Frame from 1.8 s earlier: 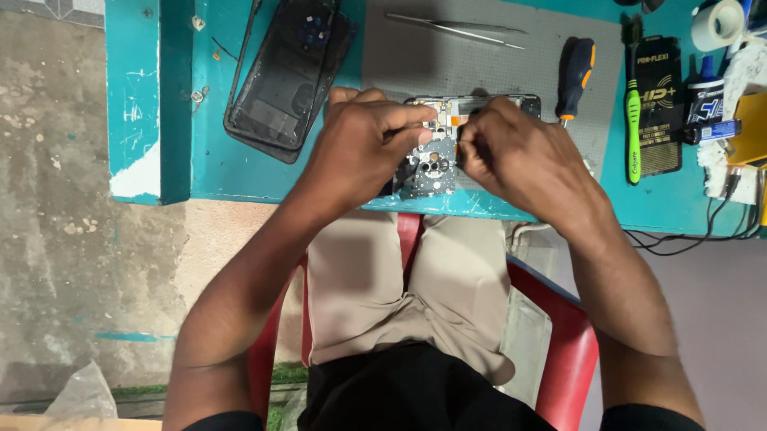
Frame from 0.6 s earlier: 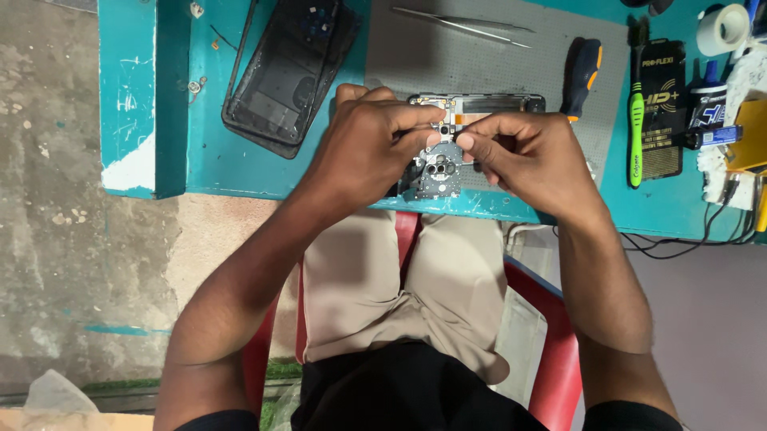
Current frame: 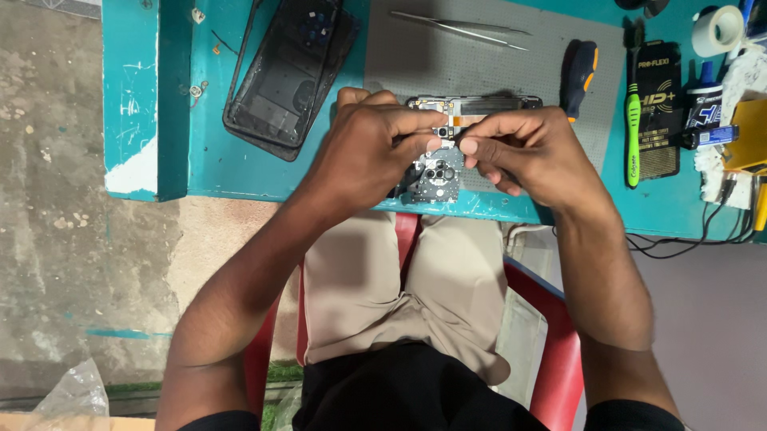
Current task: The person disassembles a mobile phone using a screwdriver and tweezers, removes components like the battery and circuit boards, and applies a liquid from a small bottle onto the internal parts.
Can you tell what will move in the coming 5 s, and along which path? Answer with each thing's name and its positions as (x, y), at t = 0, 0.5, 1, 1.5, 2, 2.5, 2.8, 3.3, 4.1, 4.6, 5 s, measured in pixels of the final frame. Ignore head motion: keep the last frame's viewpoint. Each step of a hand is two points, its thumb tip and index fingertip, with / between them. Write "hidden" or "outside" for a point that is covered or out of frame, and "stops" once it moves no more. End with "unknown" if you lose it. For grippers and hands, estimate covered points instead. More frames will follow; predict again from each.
black motherboard cover plate: (436, 176) (437, 180) (437, 179) (434, 178) (438, 176) (437, 179) (437, 179) (439, 178) (443, 159) (421, 64) (421, 59)
left hand: (437, 145)/(440, 120) (437, 146)/(446, 122) (435, 147)/(445, 122) (434, 146)/(440, 122) (433, 145)/(441, 121) (437, 147)/(443, 124) (435, 146)/(440, 123) (436, 147)/(442, 122) (441, 121)/(440, 98) (413, 16)/outside (411, 12)/(417, 7)
right hand: (470, 142)/(462, 143) (472, 147)/(463, 147) (472, 145)/(464, 145) (467, 147)/(462, 158) (471, 142)/(465, 152) (475, 144)/(466, 147) (480, 142)/(467, 147) (477, 139)/(466, 152) (522, 136)/(516, 126) (574, 147)/(567, 144) (570, 150)/(564, 146)

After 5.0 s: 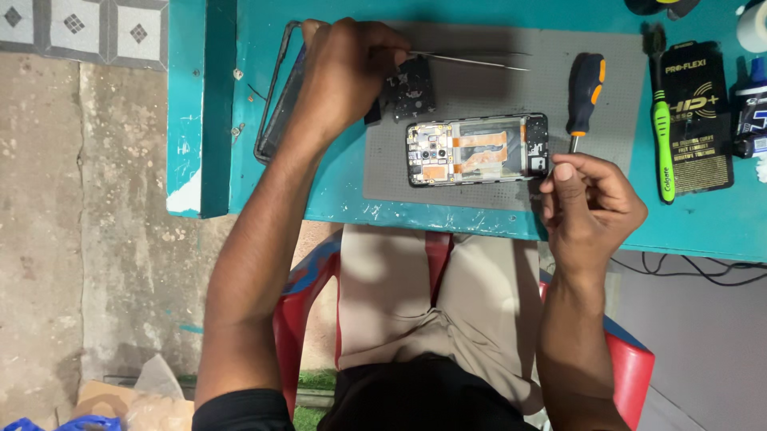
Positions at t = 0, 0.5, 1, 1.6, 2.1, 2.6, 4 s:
black motherboard cover plate: (411, 90) (411, 88) (410, 88) (408, 86) (409, 88) (409, 88) (386, 94)
left hand: (397, 52)/(402, 47) (395, 58)/(397, 55) (392, 57)/(396, 57) (388, 54)/(394, 52) (395, 53)/(393, 54) (392, 57)/(394, 62) (357, 175)/(365, 161)
right hand: (562, 164)/(559, 160) (561, 163)/(558, 159) (558, 159)/(556, 156) (556, 161)/(554, 156) (557, 161)/(555, 156) (555, 161)/(554, 156) (517, 168)/(532, 155)

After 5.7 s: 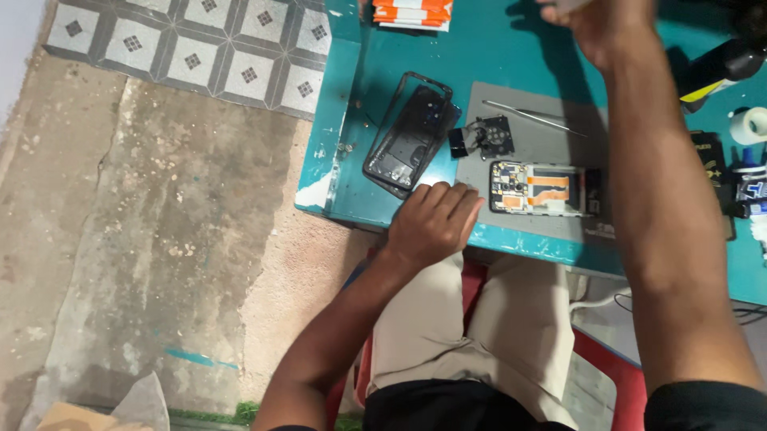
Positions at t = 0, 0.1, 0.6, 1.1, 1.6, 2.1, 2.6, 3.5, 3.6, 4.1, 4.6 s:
silver battery with yellow edges: hidden (631, 50) (554, 271) (548, 294) (528, 290) (486, 263) (482, 258) (491, 243) stops
dark cleaner bottle: (717, 72) (717, 72) hidden hidden hidden hidden hidden (587, 125) (586, 125) (581, 128) (579, 129)
left hand: (477, 203)/(470, 193) (478, 207)/(474, 194) (520, 267)/(529, 236) (517, 268)/(527, 263) (511, 266)/(513, 261) (475, 233)/(475, 222) (483, 227)/(481, 215) (489, 217)/(488, 205) stops

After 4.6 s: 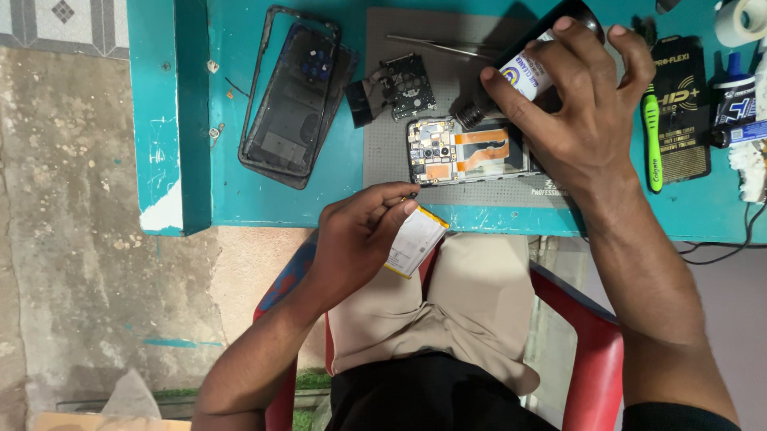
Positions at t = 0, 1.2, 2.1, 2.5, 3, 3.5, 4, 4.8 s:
silver battery with yellow edges: (416, 241) (416, 240) (413, 240) (413, 243) (406, 248) (406, 263) (409, 258) (413, 260)
dark cleaner bottle: (527, 71) (528, 72) (532, 68) (622, 10) outside stops
green and black toothbrush: (651, 113) (651, 113) (651, 113) (651, 113) (651, 113) (653, 67) (583, 146) (546, 127)
left hand: (411, 208)/(414, 188) (411, 207)/(413, 189) (408, 208)/(411, 190) (409, 206)/(409, 189) (404, 210)/(406, 186) (408, 222)/(413, 168) (416, 219)/(424, 161) (414, 216)/(420, 160)
right hand: (520, 101)/(491, 86) (518, 104)/(490, 88) (518, 99)/(493, 81) (579, 26)/outside outside (671, 78)/(677, 75) (511, 150)/(498, 124) (487, 128)/(466, 117)

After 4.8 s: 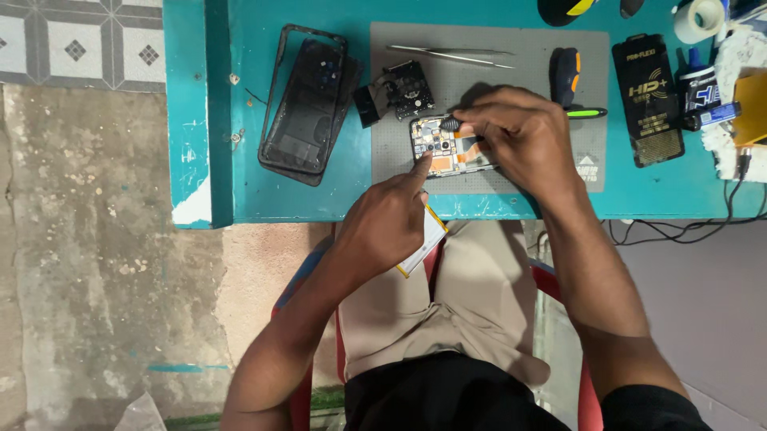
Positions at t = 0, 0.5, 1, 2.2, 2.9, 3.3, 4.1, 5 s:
opened phone chassis: (465, 144) (467, 147) (466, 145) (472, 131) stops
silver battery with yellow edges: (424, 242) (423, 246) (424, 247) (417, 264) stops
green and black toothbrush: (527, 119) (527, 121) (529, 120) (484, 37) (477, 33) (479, 33) (476, 35) (621, 139)
left hand: (422, 200)/(423, 152) (421, 202)/(425, 156) (419, 204)/(424, 157) (435, 214)/(438, 138) (428, 214)/(439, 138) (429, 216)/(440, 140) (428, 216)/(439, 139) (420, 218)/(442, 144)
right hand: (478, 119)/(461, 109) (480, 123)/(462, 110) (472, 122)/(462, 107) (455, 81)/(448, 76) (442, 87)/(440, 88) (451, 86)/(446, 85) (452, 108)/(448, 106) (581, 104)/(595, 85)

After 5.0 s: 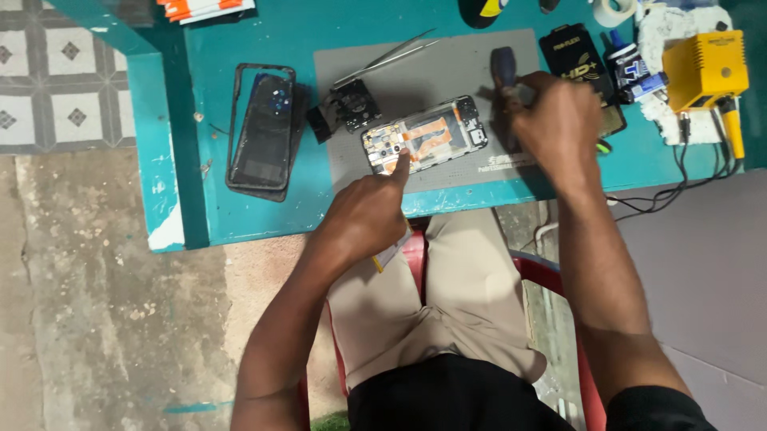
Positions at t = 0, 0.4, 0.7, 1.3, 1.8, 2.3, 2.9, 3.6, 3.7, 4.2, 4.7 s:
opened phone chassis: (424, 136) (423, 138) (428, 138) (427, 143) (437, 143) (424, 126) stops
silver battery with yellow edges: (388, 253) (388, 256) (389, 256) (378, 259) (363, 196) (359, 113) (338, 104) stops
green and black toothbrush: (561, 123) (558, 128) (602, 134) (542, 170) (545, 145) (483, 91) (456, 54) (453, 41) (453, 46) (458, 46) (463, 53)
blue and orange screwdriver: (505, 75) (510, 78) (577, 69) (542, 81) stops
left hand: (385, 216)/(396, 149) (389, 220)/(396, 150) (390, 221)/(398, 151) (376, 220)/(368, 169) (357, 156)/(357, 125) (353, 105)/(347, 79) (412, 167)/(384, 104) stops
right hand: (515, 97)/(524, 80) (515, 104)/(528, 83) (571, 91)/(583, 88) (467, 167)/(487, 129) (467, 153)/(491, 92) (426, 109)/(411, 82) (412, 99)/(403, 94) (409, 93)/(403, 88) (414, 91)/(404, 87) stops

